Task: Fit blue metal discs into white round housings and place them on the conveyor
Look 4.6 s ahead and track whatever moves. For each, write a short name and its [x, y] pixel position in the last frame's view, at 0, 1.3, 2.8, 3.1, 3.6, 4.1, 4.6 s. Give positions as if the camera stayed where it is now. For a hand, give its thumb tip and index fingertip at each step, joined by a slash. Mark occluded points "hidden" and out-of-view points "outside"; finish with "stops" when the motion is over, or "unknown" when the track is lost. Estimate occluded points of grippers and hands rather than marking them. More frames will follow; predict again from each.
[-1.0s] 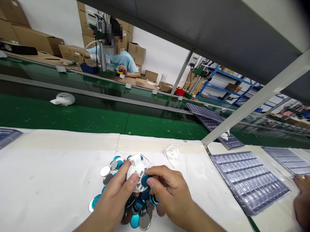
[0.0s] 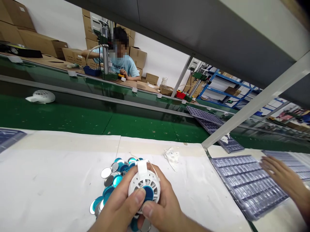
white round housing: [144, 187] [117, 111] stops
white round housing: hidden [238, 160] [140, 174] [143, 177] [147, 188] [134, 179] [116, 152]
blue metal disc: hidden hidden [159, 181] [155, 180] hidden [131, 180] [117, 144]
left hand: [143, 184]/[143, 169] [138, 165]/[142, 165] [140, 175]/[136, 163] [141, 174]/[139, 164] [141, 195]/[144, 178] [132, 166]/[141, 170] [108, 149]/[120, 147]
right hand: [142, 211]/[137, 171] [224, 155]/[242, 151] [148, 186]/[145, 183] [148, 185]/[148, 177] [149, 202]/[138, 174] [156, 170]/[140, 169] [167, 153]/[164, 166]

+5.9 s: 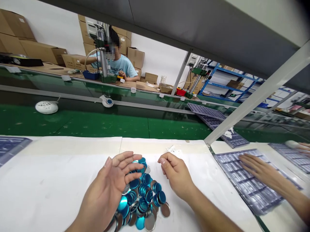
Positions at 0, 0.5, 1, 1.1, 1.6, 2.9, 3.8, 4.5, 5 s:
white round housing: hidden [261, 157] [229, 159] [194, 163] [118, 162] [122, 172] [128, 183] [121, 142] [59, 132]
white round housing: hidden hidden hidden hidden hidden hidden hidden [248, 162] [256, 153]
blue metal disc: hidden hidden hidden hidden hidden [149, 177] [142, 203] [116, 145] [105, 121]
right hand: [161, 158]/[159, 165] [248, 150]/[253, 147] [217, 153]/[224, 139] [196, 164]/[204, 137] [145, 168]/[141, 166] [147, 179]/[145, 176] [134, 213]/[132, 170] [163, 150]/[160, 149] [243, 148]/[254, 144]

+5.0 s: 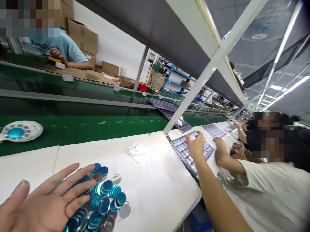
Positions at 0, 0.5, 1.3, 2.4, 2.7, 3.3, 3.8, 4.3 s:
white round housing: [193, 136] [186, 137] outside [44, 211] [44, 214] hidden outside outside
blue metal disc: hidden hidden [100, 179] [88, 199] [90, 197] outside [31, 202] [24, 136]
right hand: [187, 134]/[192, 130] [180, 134]/[187, 131] [103, 182]/[94, 183] [91, 200]/[89, 197] [93, 195]/[94, 179] outside/[63, 208] [107, 166]/[100, 168] [113, 161]/[110, 163]

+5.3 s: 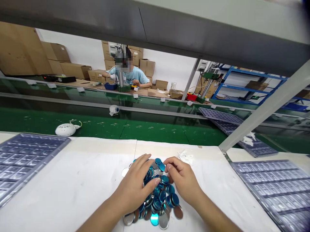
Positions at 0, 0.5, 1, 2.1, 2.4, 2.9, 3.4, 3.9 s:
crumpled white tissue: [185, 157] [182, 155] [164, 161] [166, 161] [177, 152] [157, 172] [156, 177] [188, 148]
left hand: [159, 176]/[158, 161] [122, 152]/[143, 142] [139, 180]/[149, 151] [127, 162]/[165, 158] [121, 161]/[162, 156] [136, 166]/[167, 166] [137, 172]/[176, 172] [127, 165]/[170, 160]
right hand: [169, 164]/[163, 166] [184, 157]/[183, 159] [164, 167]/[159, 166] [170, 172]/[162, 171] [181, 158]/[176, 158] [165, 179]/[157, 178] [168, 178]/[161, 177] [190, 151]/[188, 152]

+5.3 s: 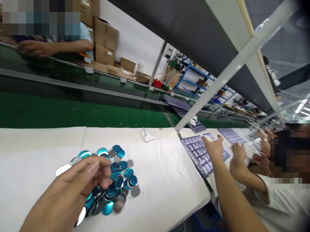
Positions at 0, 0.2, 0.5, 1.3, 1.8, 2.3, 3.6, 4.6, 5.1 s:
white round housing: [209, 138] [147, 150] [83, 157] [77, 164] [84, 164] [80, 164] hidden [76, 133] outside
white round housing: hidden hidden hidden hidden [200, 142] [200, 142] [200, 142] [200, 142] [187, 140]
blue metal disc: hidden hidden hidden [127, 161] [110, 178] [107, 177] [104, 192] hidden hidden
left hand: [92, 167]/[102, 162] [106, 162]/[118, 160] [89, 154]/[105, 154] [88, 153]/[101, 151] [93, 159]/[100, 153] [99, 162]/[103, 155] [97, 184]/[104, 173] [69, 145]/[84, 142] unknown
right hand: [203, 136]/[215, 134] [146, 158]/[163, 127] [125, 152]/[120, 147] [125, 163]/[125, 165] [116, 181]/[110, 180] [115, 176]/[104, 177] [94, 199]/[94, 169] [156, 132]/[151, 133] unknown

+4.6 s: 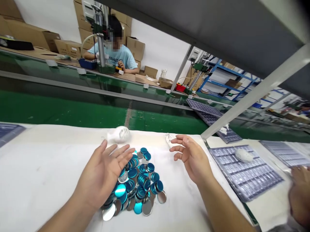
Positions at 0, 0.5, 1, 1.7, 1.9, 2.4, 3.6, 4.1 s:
white round housing: [120, 135] [80, 97] [80, 97] [80, 97] [80, 97] [80, 97] [80, 97] hidden
white round housing: [244, 155] [223, 151] [203, 147] [130, 160] [132, 162] [137, 166] [137, 168] hidden
white round housing: hidden hidden [261, 159] [261, 159] [261, 159] [261, 159] [261, 159] [269, 158]
blue metal disc: hidden hidden hidden [150, 166] [155, 166] [145, 172] [134, 171] hidden

